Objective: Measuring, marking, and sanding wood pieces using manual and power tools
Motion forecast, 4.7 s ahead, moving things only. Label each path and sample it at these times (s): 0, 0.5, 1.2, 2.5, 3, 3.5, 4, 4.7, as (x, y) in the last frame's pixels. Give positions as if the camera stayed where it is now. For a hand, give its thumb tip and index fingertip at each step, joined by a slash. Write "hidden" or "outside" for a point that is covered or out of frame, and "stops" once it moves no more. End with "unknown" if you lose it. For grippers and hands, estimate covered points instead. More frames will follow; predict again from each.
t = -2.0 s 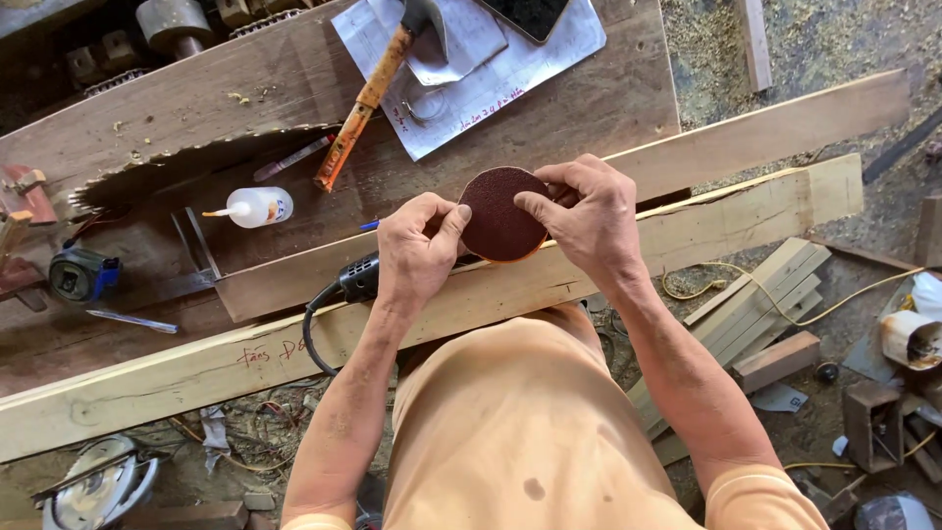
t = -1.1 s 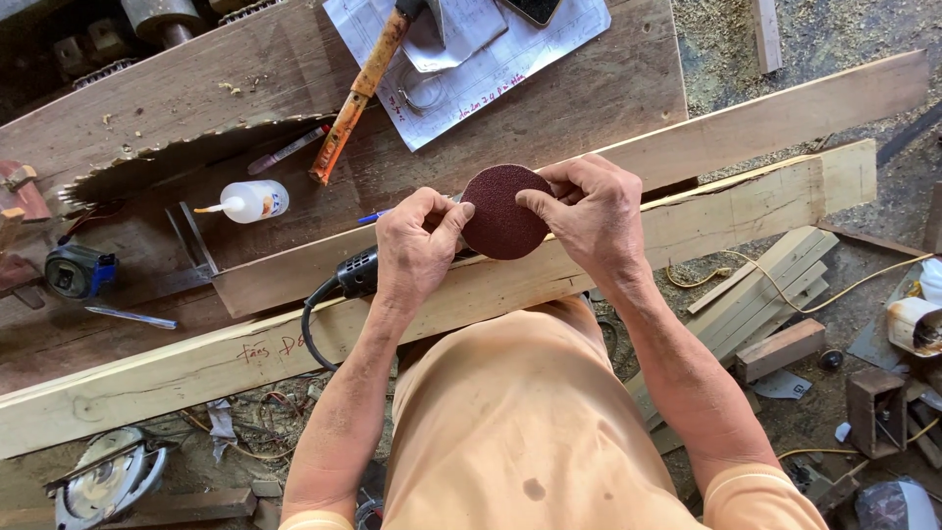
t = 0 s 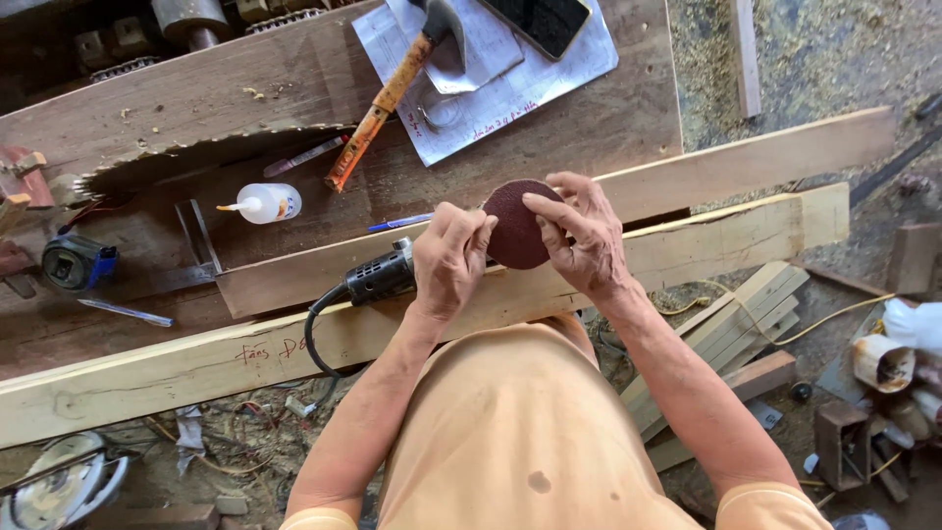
round maroon sanding disc: (521, 224) (519, 227) (516, 227) (532, 232) (516, 225) (472, 189) hidden hidden
angle grinder with orange pad: (400, 271) (400, 271) (400, 271) (441, 241) (436, 237) (437, 266) (518, 418) outside
left hand: (490, 220)/(484, 222) (490, 212)/(468, 187) (502, 214)/(493, 214) (461, 266)/(439, 221) (430, 259)/(435, 218) (453, 306)/(435, 251) (468, 479)/(562, 433) (762, 365)/(741, 308)
right hand: (537, 219)/(526, 200) (507, 290)/(535, 224) (492, 297)/(503, 243) (520, 288)/(594, 197) (410, 282)/(480, 87) (634, 178)/(671, 76) (567, 346)/(527, 278) (844, 289)/(847, 286)

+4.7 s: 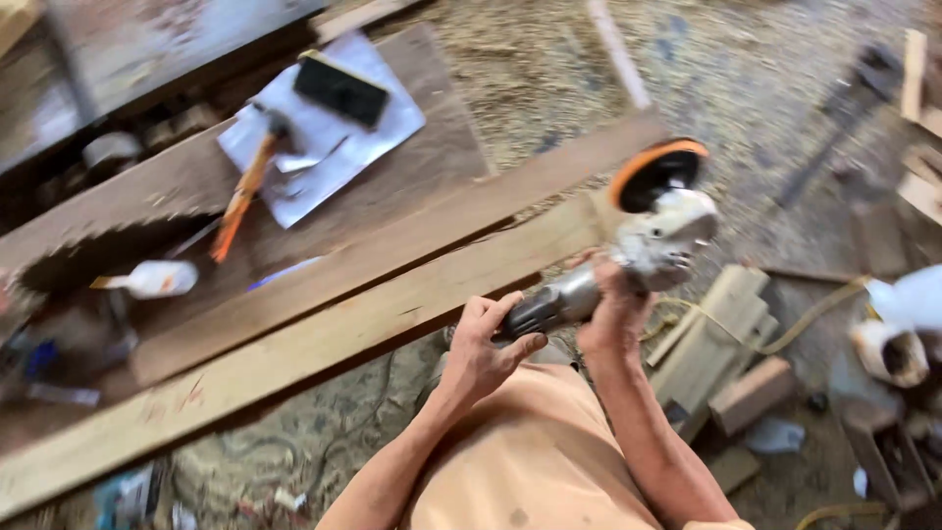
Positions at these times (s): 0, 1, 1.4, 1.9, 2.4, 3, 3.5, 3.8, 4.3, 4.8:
angle grinder with orange pad: (611, 269) (744, 350) (766, 301) (693, 301) (694, 303) (683, 299) (685, 297) (695, 293) (730, 269) (742, 262)
long pale wooden plank with red writing: (316, 342) (316, 342) (375, 323) (421, 296) (426, 302) (428, 298) (429, 299) (429, 303) (416, 303) (411, 310)
left hand: (545, 337)/(520, 291) (548, 281)/(553, 227) (563, 273)/(578, 221) (657, 190)/(635, 175) stops
right hand: (588, 256)/(602, 254) (738, 320)/(741, 336) (763, 290)/(743, 290) (697, 288)/(670, 287) (695, 296)/(666, 294) (688, 298)/(659, 296) (687, 299)/(661, 292) (693, 296)/(672, 290) (727, 268)/(710, 272) (739, 263)/(727, 261)

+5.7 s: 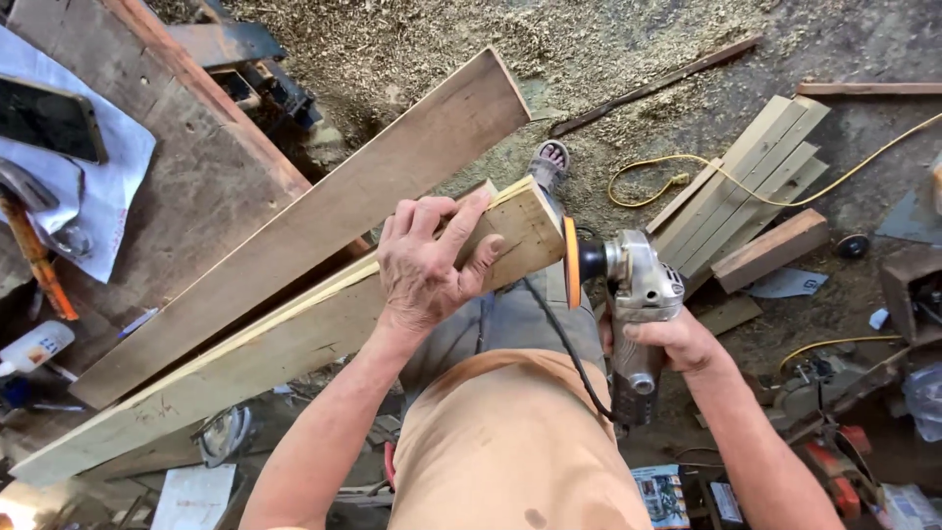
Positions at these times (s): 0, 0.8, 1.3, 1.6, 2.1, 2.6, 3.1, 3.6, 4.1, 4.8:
angle grinder with orange pad: (640, 306) (608, 325) (555, 333) (550, 330) (594, 320) (643, 283) (647, 278) (613, 323) (544, 331) (520, 327)
long pale wooden plank with red writing: (294, 342) (270, 375) (286, 362) (286, 359) (299, 355) (316, 323) (306, 316) (297, 330) (333, 336) (324, 342)
left hand: (501, 238)/(487, 194) (488, 243)/(482, 205) (485, 249)/(478, 212) (487, 248)/(478, 212) (493, 242)/(485, 202) (494, 235)/(486, 196) (489, 232)/(482, 192) (487, 236)/(481, 199) (489, 248)/(485, 208) (484, 252)/(478, 209)
right hand: (620, 326)/(611, 306) (596, 332)/(579, 314) (555, 337)/(532, 311) (547, 335)/(528, 307) (582, 334)/(563, 310) (624, 316)/(607, 292) (630, 306)/(615, 287) (595, 336)/(578, 315) (543, 337)/(523, 310) (526, 329)/(508, 305)

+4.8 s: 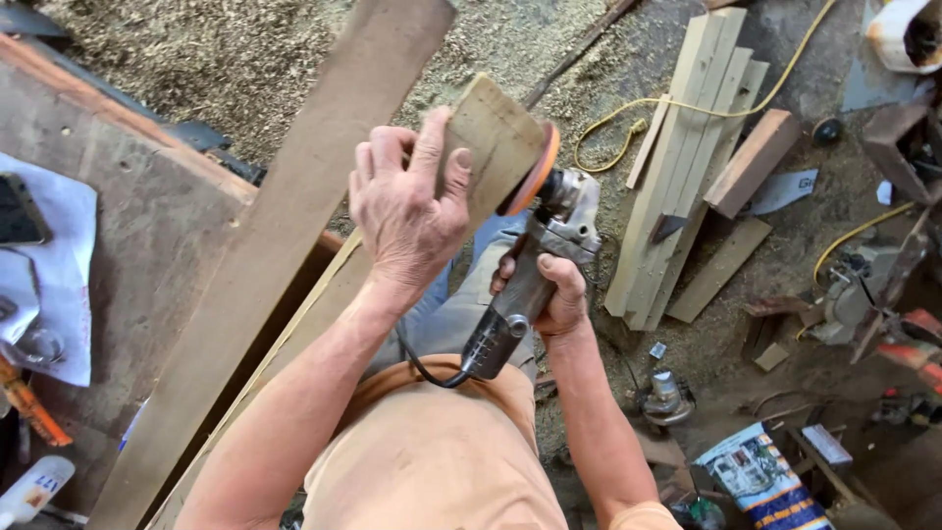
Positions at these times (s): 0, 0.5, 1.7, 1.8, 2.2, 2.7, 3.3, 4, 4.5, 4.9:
round maroon sanding disc: (530, 171) (536, 169) (547, 158) (546, 157) hidden hidden hidden hidden (548, 146) (547, 164)
angle grinder with orange pad: (536, 262) (553, 257) (622, 203) (623, 195) (635, 164) (651, 121) (655, 96) (649, 136) (631, 179) (608, 211)
long pale wooden plank with red writing: (321, 312) (307, 319) (310, 289) (312, 286) (307, 273) (316, 256) (350, 231) (328, 258) (302, 290) (312, 277)
left hand: (462, 151)/(441, 110) (463, 153)/(440, 110) (464, 138)/(445, 95) (464, 138)/(444, 97) (461, 134)/(440, 95) (467, 134)/(444, 98) (470, 131)/(447, 97) (469, 129)/(449, 93) (465, 134)/(446, 96) (462, 136)/(446, 99)
right hand: (542, 260)/(514, 245) (554, 261)/(523, 244) (613, 222)/(585, 208) (615, 216)/(588, 202) (628, 193)/(600, 178) (657, 153)/(625, 154) (657, 123)/(630, 130) (641, 165)/(612, 167) (624, 202)/(594, 188) (603, 234)/(572, 223)

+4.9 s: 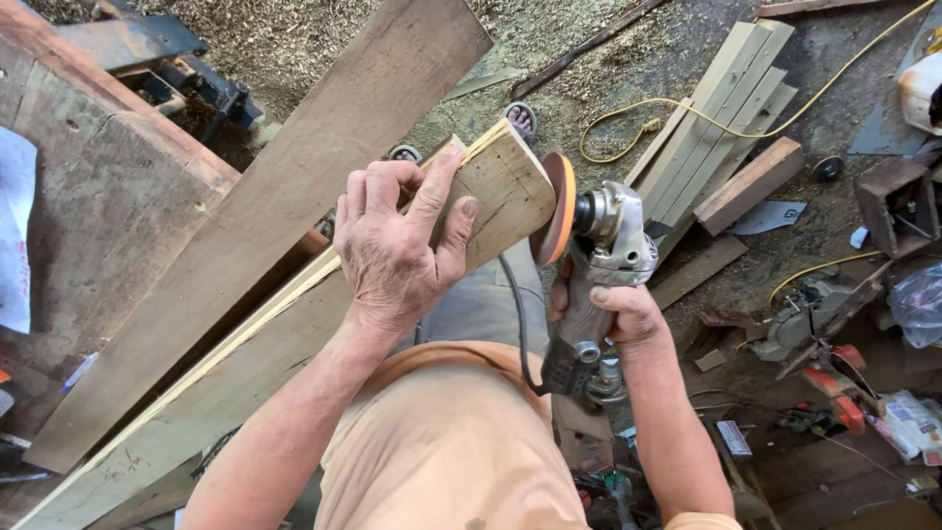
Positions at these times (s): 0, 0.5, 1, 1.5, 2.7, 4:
round maroon sanding disc: (553, 209) (547, 219) hidden hidden (546, 194) (535, 216)
angle grinder with orange pad: (603, 275) (589, 285) (637, 252) (677, 192) (605, 270) (521, 309)
long pale wooden plank with red writing: (280, 339) (287, 340) (282, 332) (289, 314) (299, 354) (276, 362)
left hand: (470, 198)/(459, 152) (466, 198)/(456, 152) (473, 194)/(459, 147) (473, 195)/(457, 150) (467, 197)/(457, 150) (450, 207)/(447, 163)
right hand: (592, 300)/(564, 275) (578, 308)/(553, 282) (620, 282)/(601, 259) (672, 233)/(640, 216) (593, 288)/(565, 270) (529, 308)/(502, 287)

